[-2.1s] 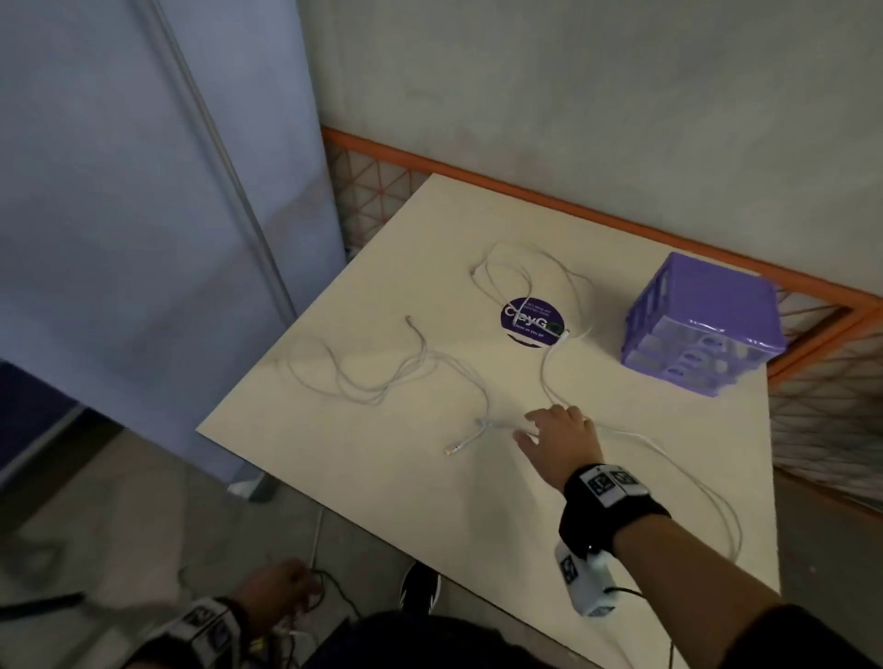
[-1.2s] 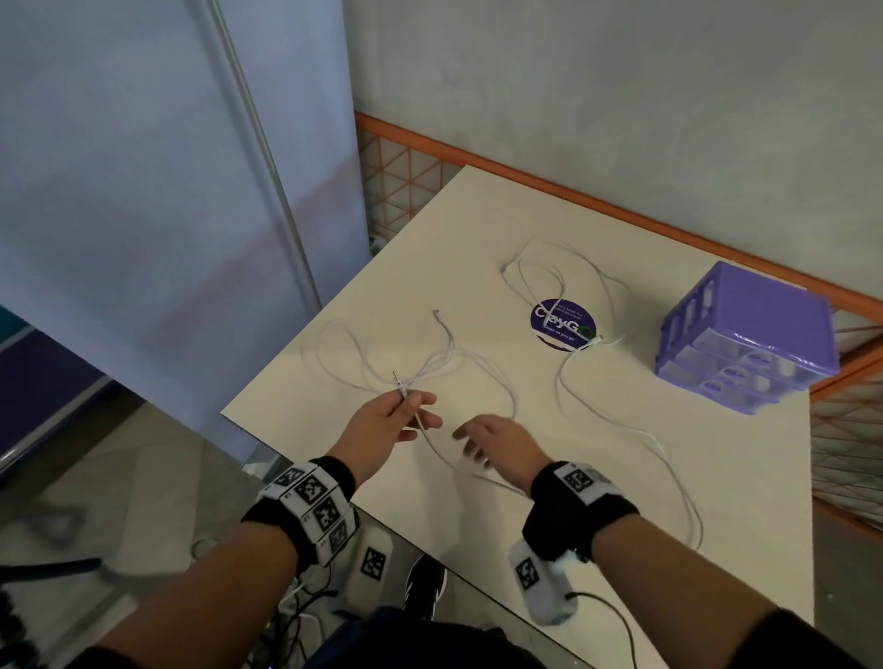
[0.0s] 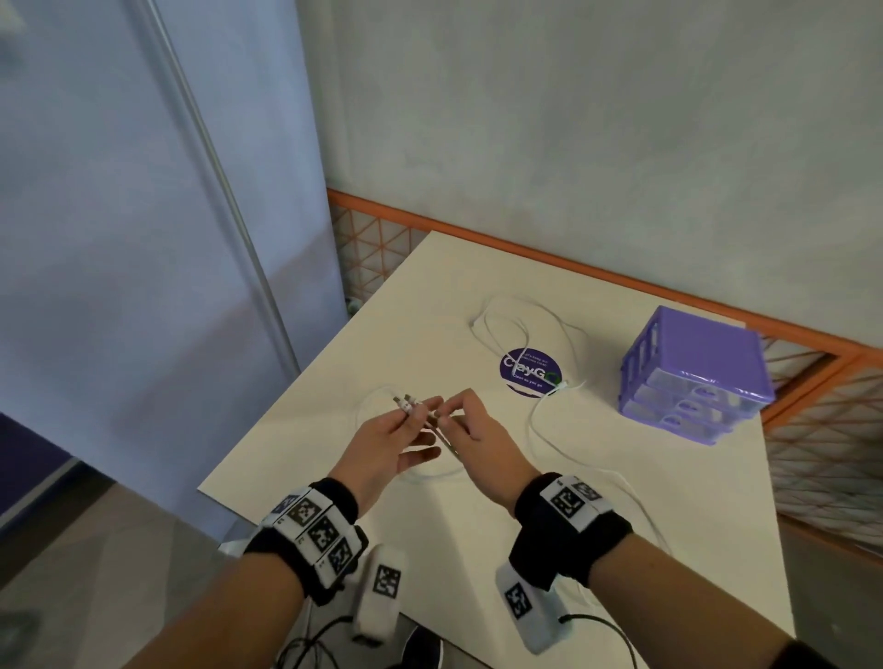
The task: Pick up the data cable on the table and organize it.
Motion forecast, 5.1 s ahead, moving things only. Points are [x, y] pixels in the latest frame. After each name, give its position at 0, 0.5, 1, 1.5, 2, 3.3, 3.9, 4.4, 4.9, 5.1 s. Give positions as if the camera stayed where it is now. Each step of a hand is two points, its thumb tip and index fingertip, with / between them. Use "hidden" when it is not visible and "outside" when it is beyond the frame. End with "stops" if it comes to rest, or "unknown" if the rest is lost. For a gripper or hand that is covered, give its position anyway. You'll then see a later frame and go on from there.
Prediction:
bunch of white data cables: [441, 439] [464, 445] [469, 467] [471, 453] [501, 390] [513, 397] [501, 372] [525, 373] [543, 381] [529, 377]
left hand: [423, 405]/[443, 404] [434, 382]/[457, 395] [434, 342]/[448, 355] [452, 343]/[460, 361] [474, 310]/[494, 323] [491, 278]/[513, 274] [467, 252]/[484, 285] [407, 237]/[424, 262] [438, 335]/[425, 379] [528, 344]/[528, 349]
right hand: [440, 415]/[441, 420] [461, 407]/[457, 411] [525, 374]/[522, 361] [507, 396]/[507, 394] [525, 384]/[522, 385] [527, 390]/[514, 384] [500, 361]/[499, 391] [568, 381]/[594, 430] [568, 353]/[580, 393] [538, 338]/[555, 379]

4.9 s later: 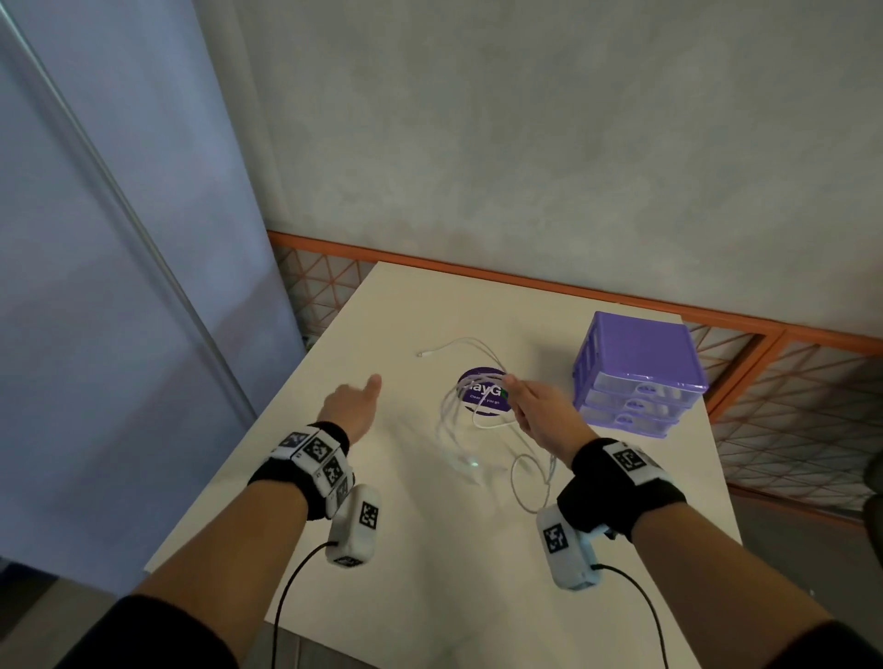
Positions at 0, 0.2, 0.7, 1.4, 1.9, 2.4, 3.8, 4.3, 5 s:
bunch of white data cables: [494, 400] [477, 400] [474, 326] [450, 326] [466, 302] [474, 273] [507, 235] [505, 264] [493, 290]
left hand: [382, 371]/[375, 416] [465, 371]/[468, 374] [411, 250]/[408, 275] [375, 238]/[382, 256] [438, 272]/[434, 302] [400, 256]/[404, 284] [506, 341]/[504, 324] [500, 355]/[488, 381] [437, 318]/[425, 357]
right hand: [507, 372]/[522, 411] [473, 363]/[494, 401] [496, 372]/[507, 403] [517, 424]/[522, 442] [489, 374]/[512, 326] [538, 298]/[542, 339] [541, 262]/[544, 280] [525, 233]/[544, 238] [547, 225]/[564, 259]

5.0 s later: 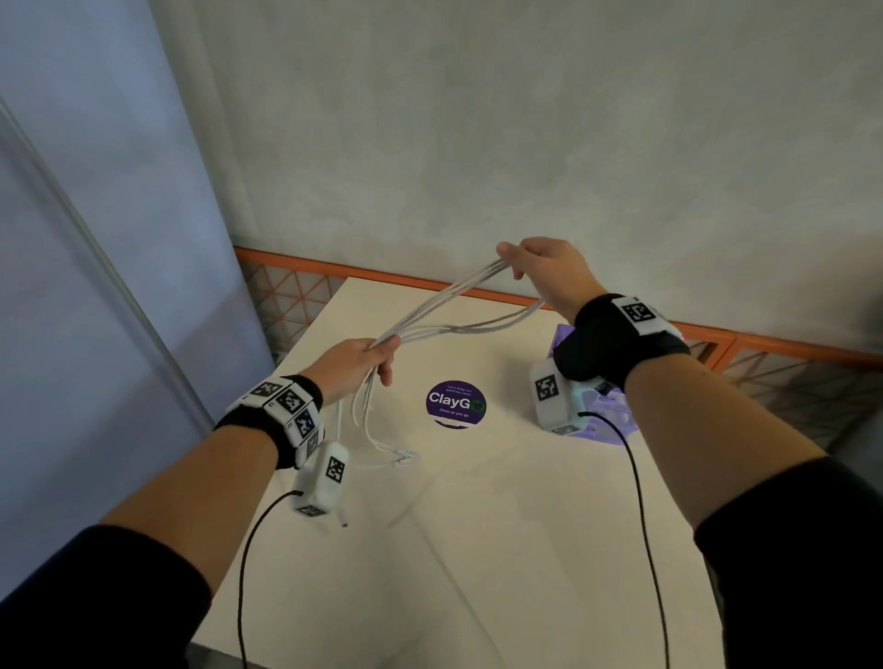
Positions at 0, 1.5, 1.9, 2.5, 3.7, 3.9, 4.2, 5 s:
bunch of white data cables: [453, 306] [480, 314] [461, 320] [443, 327] [463, 322] [454, 322] [456, 313] [455, 312]
left hand: [399, 335]/[388, 373] [396, 353]/[405, 384] [379, 342]/[379, 381] [423, 312]/[409, 344] [490, 368]/[462, 376] [472, 349]/[465, 375] [472, 323]/[456, 356] [441, 304]/[443, 346]
right hand: [502, 244]/[518, 277] [609, 219]/[587, 255] [591, 248]/[570, 275] [431, 338]/[439, 351] [537, 244]/[515, 296] [504, 237]/[494, 275] [525, 245]/[511, 273] [513, 278]/[495, 286]

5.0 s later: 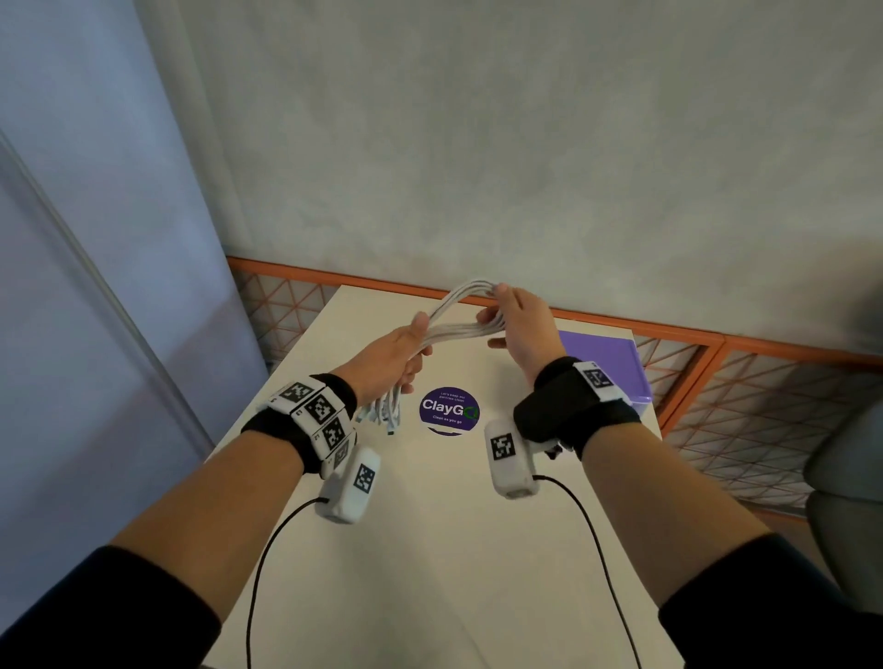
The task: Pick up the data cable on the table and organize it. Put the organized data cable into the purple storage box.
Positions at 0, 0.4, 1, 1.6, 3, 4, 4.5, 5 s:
bunch of white data cables: [444, 320] [434, 341] [451, 357] [507, 400] [605, 441] [603, 491] [601, 449] [587, 428]
clear plastic drawer with purple handle: [606, 417] [606, 417] [606, 417] [606, 417] [597, 412] [607, 440] [607, 449] [607, 449]
left hand: [429, 312]/[432, 354] [437, 320]/[431, 355] [453, 316]/[464, 340] [527, 359]/[500, 370] [562, 398]/[573, 366] stops
right hand: [500, 285]/[483, 293] [443, 349]/[451, 333] [426, 387]/[435, 385] [485, 418]/[498, 412] [590, 418]/[575, 432] [585, 468]/[578, 487] [592, 466]/[600, 469] [564, 436]/[590, 443]

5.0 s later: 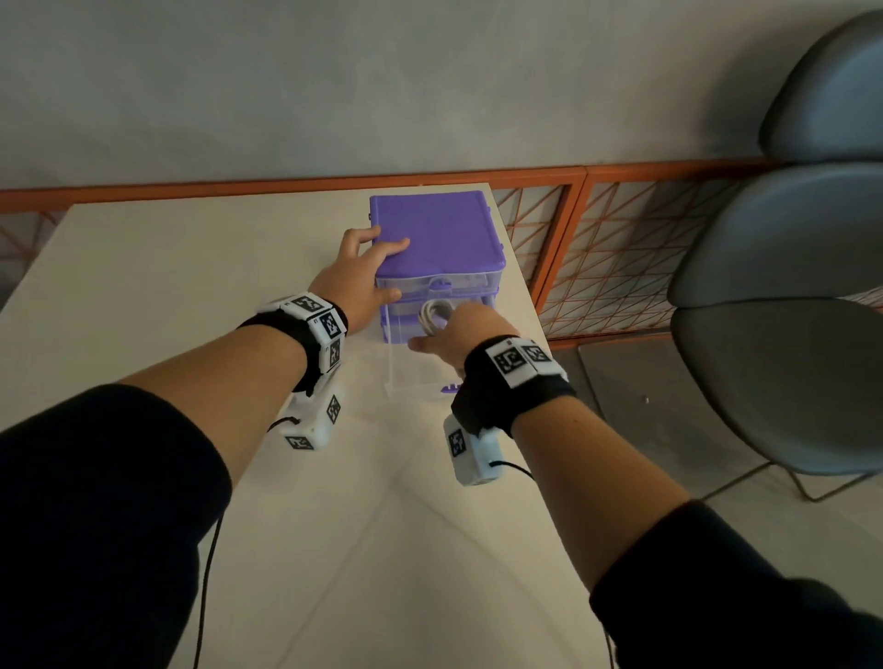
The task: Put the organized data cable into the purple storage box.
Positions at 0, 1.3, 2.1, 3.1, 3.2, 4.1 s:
clear plastic drawer with purple handle: [428, 359] [428, 359] [428, 359] [441, 320] [439, 317] [436, 308]
left hand: [396, 292]/[400, 241] [393, 291]/[399, 244] [394, 289]/[399, 242] [414, 332]/[385, 277] [409, 325]/[375, 282] [402, 317]/[378, 279]
right hand: [407, 339]/[446, 336] [403, 323]/[471, 306] [437, 370]/[422, 352] [467, 327]/[477, 283] [472, 321]/[488, 283] [475, 310]/[491, 291]

